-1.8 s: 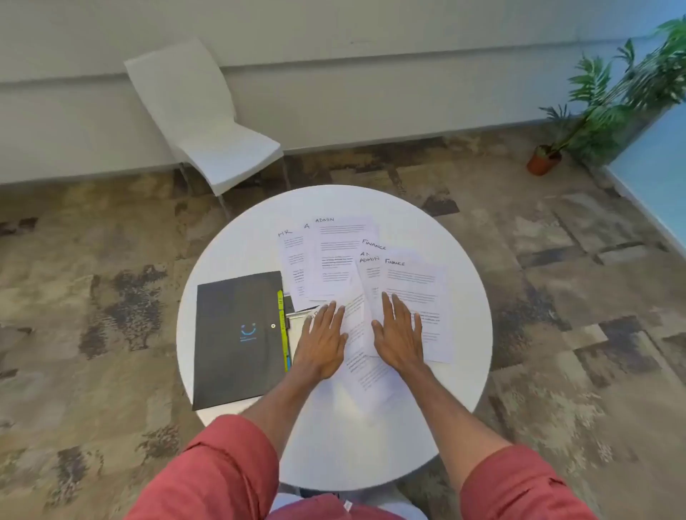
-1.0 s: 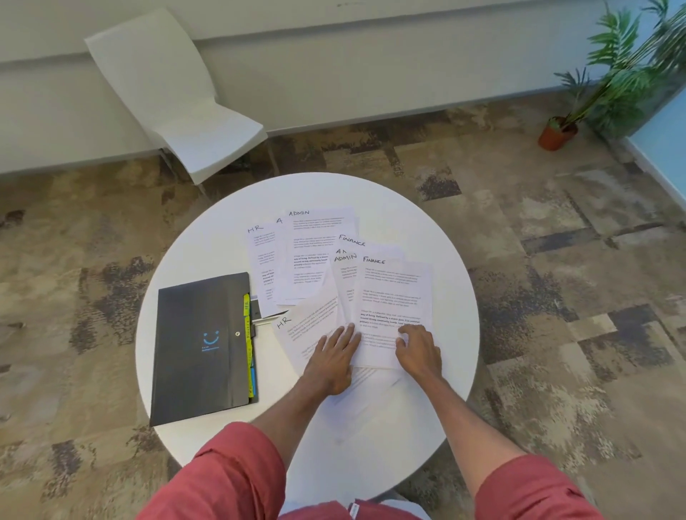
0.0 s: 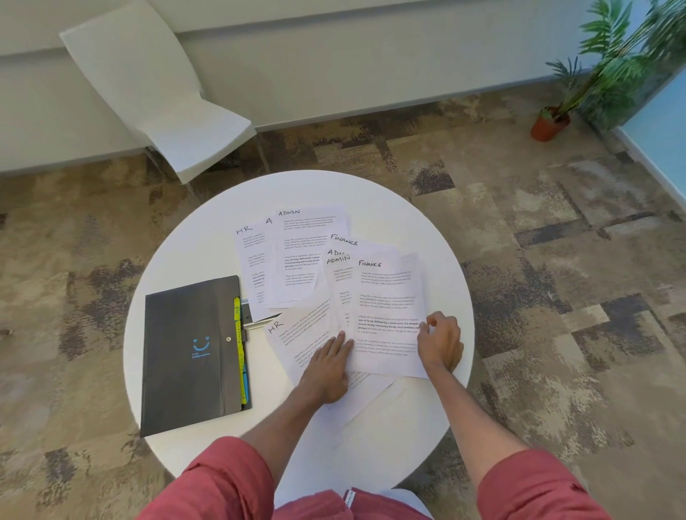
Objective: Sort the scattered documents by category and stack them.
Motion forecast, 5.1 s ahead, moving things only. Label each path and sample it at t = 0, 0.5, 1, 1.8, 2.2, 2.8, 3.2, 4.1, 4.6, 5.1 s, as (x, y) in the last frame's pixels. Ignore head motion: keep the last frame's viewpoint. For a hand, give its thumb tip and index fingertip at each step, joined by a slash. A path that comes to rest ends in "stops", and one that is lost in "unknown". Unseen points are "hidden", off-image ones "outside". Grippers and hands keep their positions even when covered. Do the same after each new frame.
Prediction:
printed sheet labelled FINANCE: (388, 314) (368, 335) (315, 369) (300, 374) (310, 386) (265, 392) (233, 398) (217, 407) (213, 403) (210, 393)
printed sheet labelled ADMIN: (340, 285) (340, 285) (365, 306) (388, 326) (389, 331) (379, 323) stops
printed sheet labelled SPORTS: hidden hidden hidden (333, 291) (330, 300) (310, 279) stops
printed sheet labelled HR: (322, 343) (270, 376) (270, 376) (270, 376) (270, 376) (270, 376) (270, 376) (251, 381) (246, 374) (235, 357)
left hand: (342, 372)/(348, 337) (333, 344)/(309, 328) (278, 374)/(286, 364) (265, 378)/(262, 375) (274, 388)/(269, 386) (234, 389)/(238, 382) (198, 399)/(201, 395) (183, 411)/(189, 405) (179, 408)/(184, 400) (176, 398)/(182, 392)
right hand: (426, 326)/(427, 323) (416, 351)/(407, 342) (394, 339)/(398, 324) (434, 365)/(433, 364) (432, 373)/(432, 372) (325, 341)/(363, 312) (350, 354)/(363, 341) (329, 338)/(323, 308) (297, 341)/(285, 328) (290, 313)/(278, 311)

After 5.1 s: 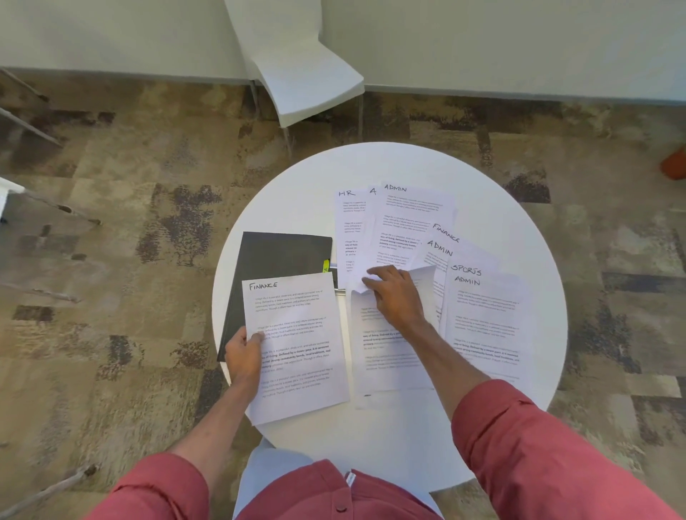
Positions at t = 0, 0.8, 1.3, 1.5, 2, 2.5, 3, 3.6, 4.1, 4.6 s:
printed sheet labelled FINANCE: (296, 346) (287, 348) (290, 344) (289, 347) (296, 348) (298, 354) (297, 355) (295, 321) (291, 257) hidden
printed sheet labelled SPORTS: (471, 270) (471, 270) (471, 270) (471, 270) (471, 270) (471, 270) (471, 270) (471, 270) (471, 270) (489, 275)
printed sheet labelled HR: (392, 341) (389, 386) (386, 394) stops
illustrated sheet labelled FINANCE: hidden (388, 293) (381, 296) (380, 298) (392, 285) (381, 286) (380, 274) (399, 219) (353, 308) (343, 327)
left hand: (260, 338)/(266, 334) (255, 343)/(260, 338) (258, 339)/(256, 337) (257, 342)/(255, 337) (263, 345)/(262, 340) (264, 350)/(263, 344) (264, 351)/(262, 345) (265, 322)/(263, 309) (304, 293)/(315, 293) (318, 319)/(317, 305)
right hand: (381, 293)/(370, 287) (371, 322)/(361, 314) (412, 304)/(431, 285) (419, 293)/(422, 286) (429, 297)/(430, 299) (428, 289)/(426, 289) (430, 279)/(428, 281) (451, 220)/(451, 222) (393, 288)/(396, 289) (441, 317)/(458, 289)

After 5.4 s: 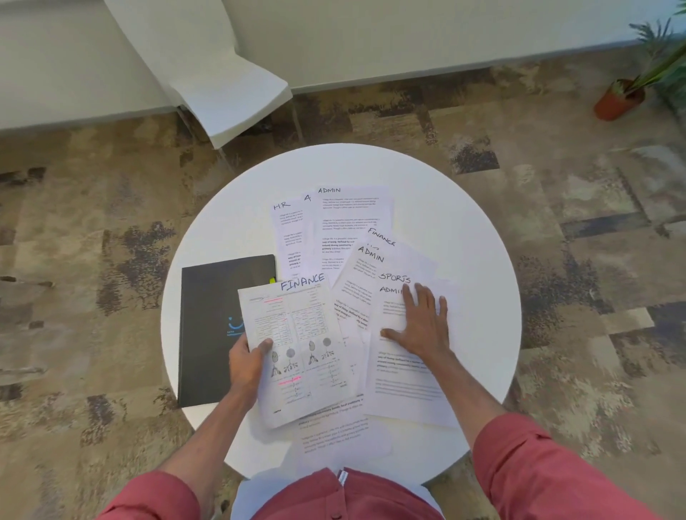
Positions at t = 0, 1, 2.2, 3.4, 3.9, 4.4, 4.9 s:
printed sheet labelled ADMIN: (409, 354) (406, 404) stops
printed sheet labelled SPORTS: (399, 279) (399, 321) stops
illustrated sheet labelled FINANCE: (298, 348) (285, 343) (279, 332) (298, 316) (295, 322) (296, 326) (299, 332)
printed sheet labelled ADMIN: (361, 289) (346, 283) (362, 295) (362, 295) (362, 295) (362, 295) hidden
printed sheet labelled SPORTS: hidden hidden (362, 264) (395, 288) (420, 313) stops
printed sheet labelled HR: hidden hidden hidden (367, 272) (368, 279) (384, 295) (371, 298)
printed sheet labelled FINANCE: (390, 242) (390, 242) (390, 242) (390, 242) (390, 242) (390, 242) (375, 266)
left hand: (269, 345)/(267, 333) (258, 339)/(254, 331) (250, 334)/(247, 323) (270, 321)/(267, 308) (266, 324)/(263, 313) (268, 330)/(263, 317) (272, 332)/(267, 320)
right hand: (383, 330)/(407, 288) (396, 269)/(395, 265) (385, 280)/(391, 263) (416, 270)/(417, 270) (395, 271)/(397, 271) (425, 290)/(433, 304) (415, 278)/(429, 261)

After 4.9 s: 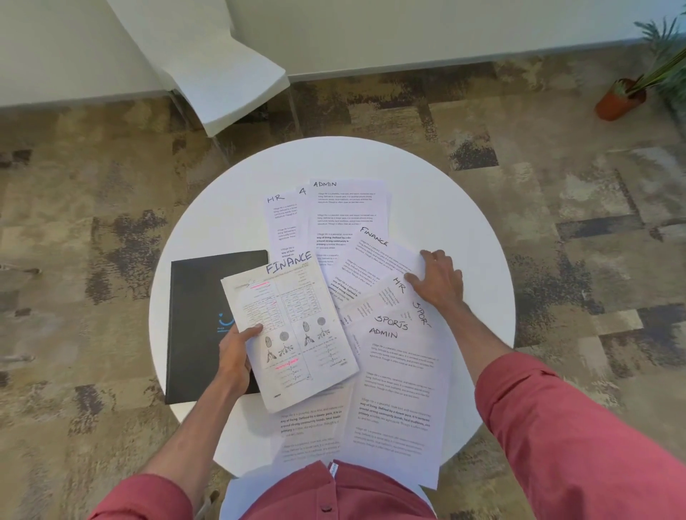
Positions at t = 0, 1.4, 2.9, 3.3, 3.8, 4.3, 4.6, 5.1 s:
illustrated sheet labelled FINANCE: (290, 330) (291, 341) (299, 258) hidden hidden hidden hidden hidden
printed sheet labelled FINANCE: (370, 268) (346, 253) (269, 370) (260, 323) (255, 295) (258, 294) (262, 297) (265, 292)
printed sheet labelled ADMIN: (345, 222) (345, 222) (345, 222) (345, 222) (314, 211) (341, 219) (365, 233) (374, 243)
left hand: (262, 331)/(257, 318) (263, 340)/(262, 330) (271, 318)/(276, 311) (258, 326)/(255, 309) (250, 316)/(247, 302) (251, 315)/(247, 301) (255, 316)/(251, 303) (256, 312)/(253, 299)
right hand: (410, 278)/(424, 261) (389, 249)/(389, 247) (343, 296)/(347, 290) (360, 258)/(365, 240) (371, 250)/(394, 239) (398, 258)/(398, 254) (415, 275)/(417, 276) (419, 252)/(422, 246)

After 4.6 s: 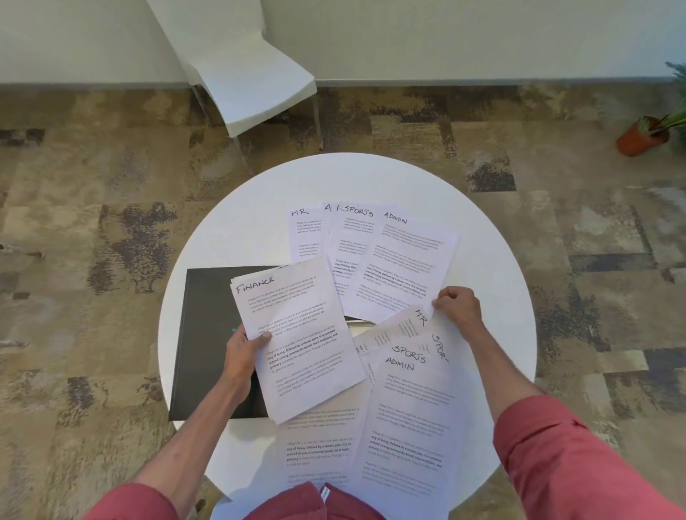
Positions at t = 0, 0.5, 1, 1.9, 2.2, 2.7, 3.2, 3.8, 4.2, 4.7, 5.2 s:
printed sheet labelled FINANCE: (299, 338) (300, 335) (299, 328) stops
printed sheet labelled ADMIN: (403, 270) (407, 277) (393, 287) (445, 265) stops
printed sheet labelled SPORTS: (353, 249) (353, 249) (353, 249) (358, 245) (353, 253) (354, 257) (379, 272) stops
printed sheet labelled HR: hidden hidden hidden hidden (356, 198) (356, 198) (356, 198) (364, 218) (364, 220) (374, 216) (362, 220)
left hand: (272, 337)/(268, 322) (273, 333)/(270, 318) (271, 327)/(268, 313) (267, 324)/(265, 309) (265, 327)/(264, 313) (263, 324)/(261, 311) (269, 327)/(267, 313) (264, 322)/(262, 308) (265, 325)/(263, 312) (268, 324)/(266, 309) (267, 328)/(265, 315)
right hand: (437, 307)/(440, 309) (444, 285)/(447, 278) (407, 282)/(411, 278) (394, 254)/(400, 243) (378, 246)/(390, 225) (387, 248)/(392, 237) (448, 266)/(444, 269) (404, 243)/(417, 230) (404, 247)/(410, 235) (442, 254)/(437, 251) (433, 239)/(431, 235)

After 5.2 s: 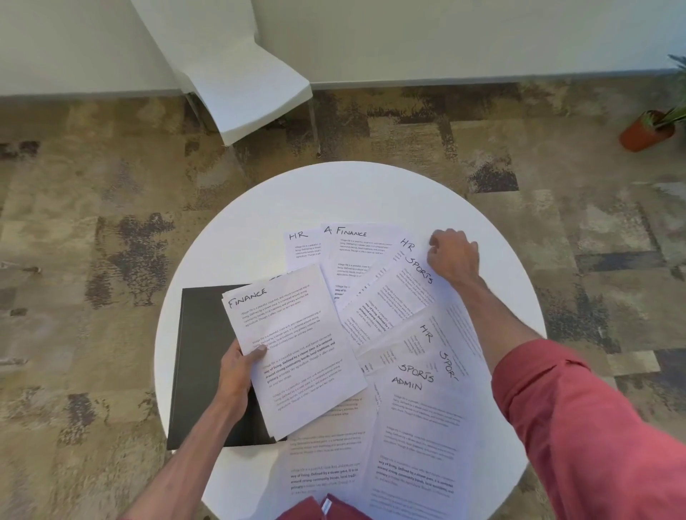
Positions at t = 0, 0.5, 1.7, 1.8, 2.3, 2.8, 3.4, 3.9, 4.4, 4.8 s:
printed sheet labelled FINANCE: (359, 253) (355, 255) (354, 257) (354, 256) (355, 255) (353, 252) (350, 244) (338, 245) (338, 224) (377, 164)
right hand: (438, 251)/(435, 246) (378, 257)/(407, 240) (375, 251)/(407, 238) (376, 252)/(404, 243) (384, 244)/(400, 227) (394, 228)/(400, 225) (380, 213)/(382, 211) (373, 245)/(374, 242) (377, 214)/(375, 220) (425, 185)/(421, 186)

